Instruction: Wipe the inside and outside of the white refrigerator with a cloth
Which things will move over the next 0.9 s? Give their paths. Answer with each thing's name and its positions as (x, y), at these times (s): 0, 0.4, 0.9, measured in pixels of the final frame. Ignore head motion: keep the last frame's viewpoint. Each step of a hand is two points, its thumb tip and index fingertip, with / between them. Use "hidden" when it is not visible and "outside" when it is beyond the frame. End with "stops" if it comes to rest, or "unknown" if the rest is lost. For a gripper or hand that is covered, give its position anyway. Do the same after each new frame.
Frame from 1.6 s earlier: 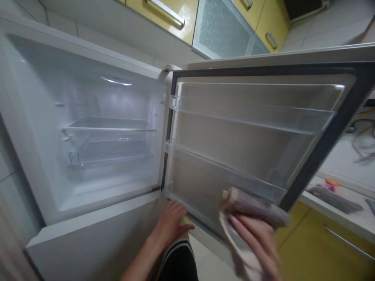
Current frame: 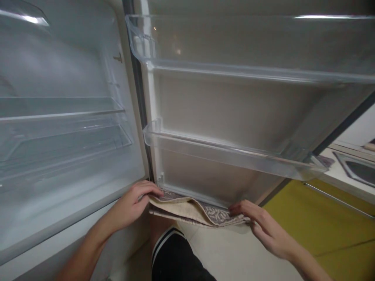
brown patterned cloth: (196, 212) (187, 207) (194, 191)
left hand: (149, 195)/(163, 197) (154, 202)/(168, 196) (176, 173)/(187, 172)
right hand: (245, 220)/(232, 215) (215, 210)/(217, 218) (205, 192)/(202, 190)

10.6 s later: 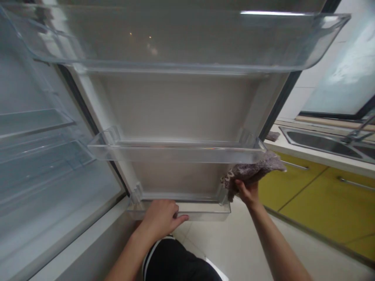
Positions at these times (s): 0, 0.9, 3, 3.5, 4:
brown patterned cloth: (251, 172) (234, 198) hidden (177, 143) (153, 160)
left hand: (187, 215)/(175, 218) (188, 210)/(178, 212) (193, 211)/(179, 208) (194, 209)/(181, 207) (182, 209)/(170, 201)
right hand: (233, 178)/(237, 176) (233, 190)/(232, 186) unknown

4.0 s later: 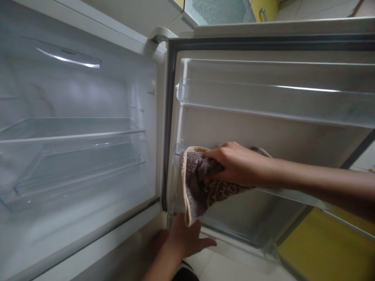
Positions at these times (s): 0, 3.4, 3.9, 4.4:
brown patterned cloth: (208, 181) (258, 210) (248, 224) (151, 200)
right hand: (206, 175)/(208, 167) (260, 204)/(252, 198) (250, 227)/(248, 225) (171, 192)/(162, 187)

